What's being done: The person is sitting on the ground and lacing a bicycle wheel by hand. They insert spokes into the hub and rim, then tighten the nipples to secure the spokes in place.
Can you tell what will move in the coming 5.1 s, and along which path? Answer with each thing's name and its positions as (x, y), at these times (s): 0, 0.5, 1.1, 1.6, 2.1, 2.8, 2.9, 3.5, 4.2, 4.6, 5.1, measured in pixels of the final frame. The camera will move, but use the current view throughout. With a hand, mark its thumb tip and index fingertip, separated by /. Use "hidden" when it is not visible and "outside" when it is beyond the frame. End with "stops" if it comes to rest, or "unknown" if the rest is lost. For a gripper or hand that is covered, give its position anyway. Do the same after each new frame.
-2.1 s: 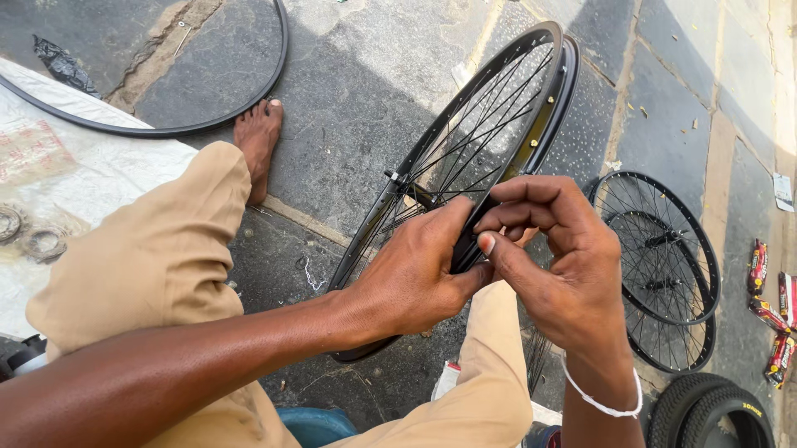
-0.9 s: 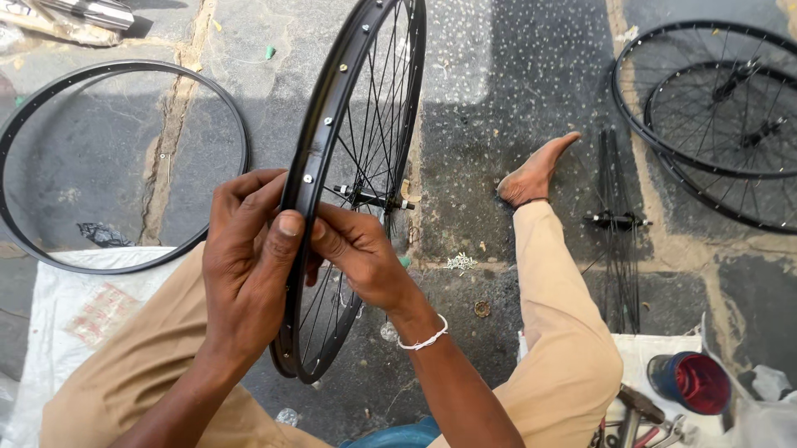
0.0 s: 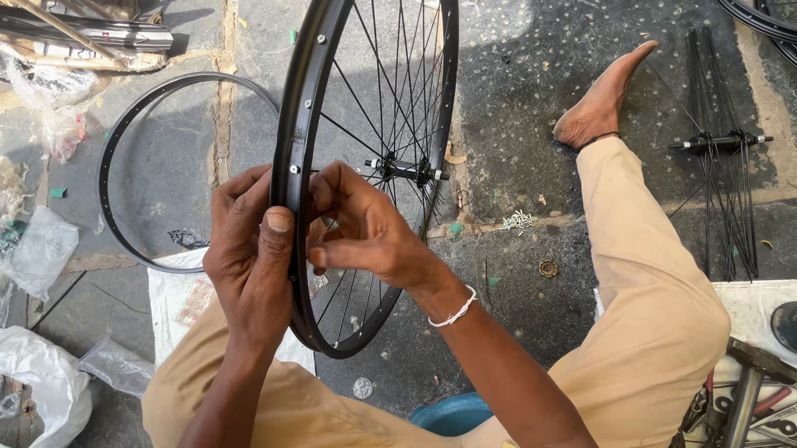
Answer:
black partly laced bicycle wheel: (371, 156) (373, 157) (350, 157) (365, 153) (345, 150) (314, 168) (320, 182) (344, 170) (319, 196) (323, 182) (353, 190)
left hand: (282, 214)/(288, 175) (282, 216)/(289, 173) (300, 223)/(302, 217) (377, 241)/(348, 201) (362, 235)/(340, 195) (358, 227)/(311, 219) (359, 240)/(319, 230) (409, 254)/(378, 233) (398, 258)/(368, 226) (393, 248)/(373, 211) (315, 215)/(312, 166)
right hand: (315, 245)/(314, 208) (314, 222)/(285, 207) (415, 225)/(410, 221) (405, 191)/(408, 189) (408, 206)/(412, 201) (509, 246)/(513, 238) (511, 236)/(520, 235) (504, 163)/(492, 158) (353, 231)/(324, 188) (358, 223)/(329, 167) (362, 236)/(337, 203)

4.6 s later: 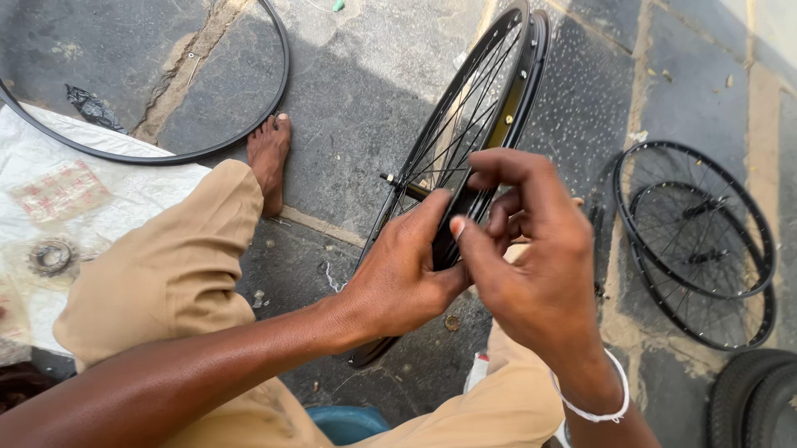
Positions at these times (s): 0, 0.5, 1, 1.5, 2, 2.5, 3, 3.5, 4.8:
black partly laced bicycle wheel: (451, 184) (463, 202) (475, 198) (482, 199) (484, 202) (446, 186) (445, 179) (451, 177) (440, 203)
left hand: (484, 264)/(465, 225) (454, 210)/(453, 168) (443, 201)/(441, 165) (447, 199)/(444, 165) (441, 203)/(438, 164) (448, 183)/(424, 138) (435, 259)/(415, 218) (463, 256)/(431, 209) (497, 277)/(464, 252)
right hand: (468, 232)/(483, 180) (442, 241)/(424, 202) (437, 211)/(404, 216) (441, 204)/(405, 196) (455, 202)/(412, 198) (406, 235)/(406, 218) (443, 231)/(441, 229) (440, 286)/(450, 279) (494, 246)/(484, 237)

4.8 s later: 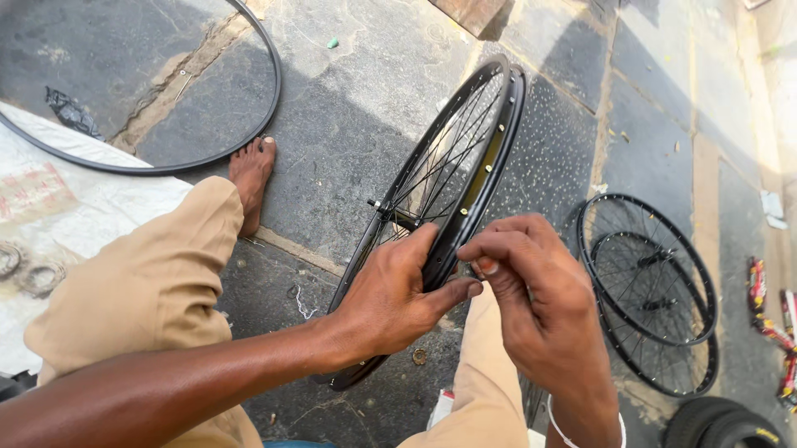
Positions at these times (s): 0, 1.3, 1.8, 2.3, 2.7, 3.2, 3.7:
black partly laced bicycle wheel: (430, 218) (453, 213) (464, 216) (468, 218) (472, 220) (458, 200) (449, 200)
left hand: (479, 290)/(449, 266) (409, 219)/(412, 188) (417, 218)/(419, 191) (413, 219)/(418, 190) (424, 222)/(424, 193) (387, 221)/(380, 224) (448, 282)/(434, 215)
right hand: (478, 258)/(469, 249) (409, 237)/(377, 219) (398, 229)/(379, 211) (414, 230)/(380, 221) (397, 245)/(392, 223) (412, 229)/(423, 213) (410, 276)/(414, 248)

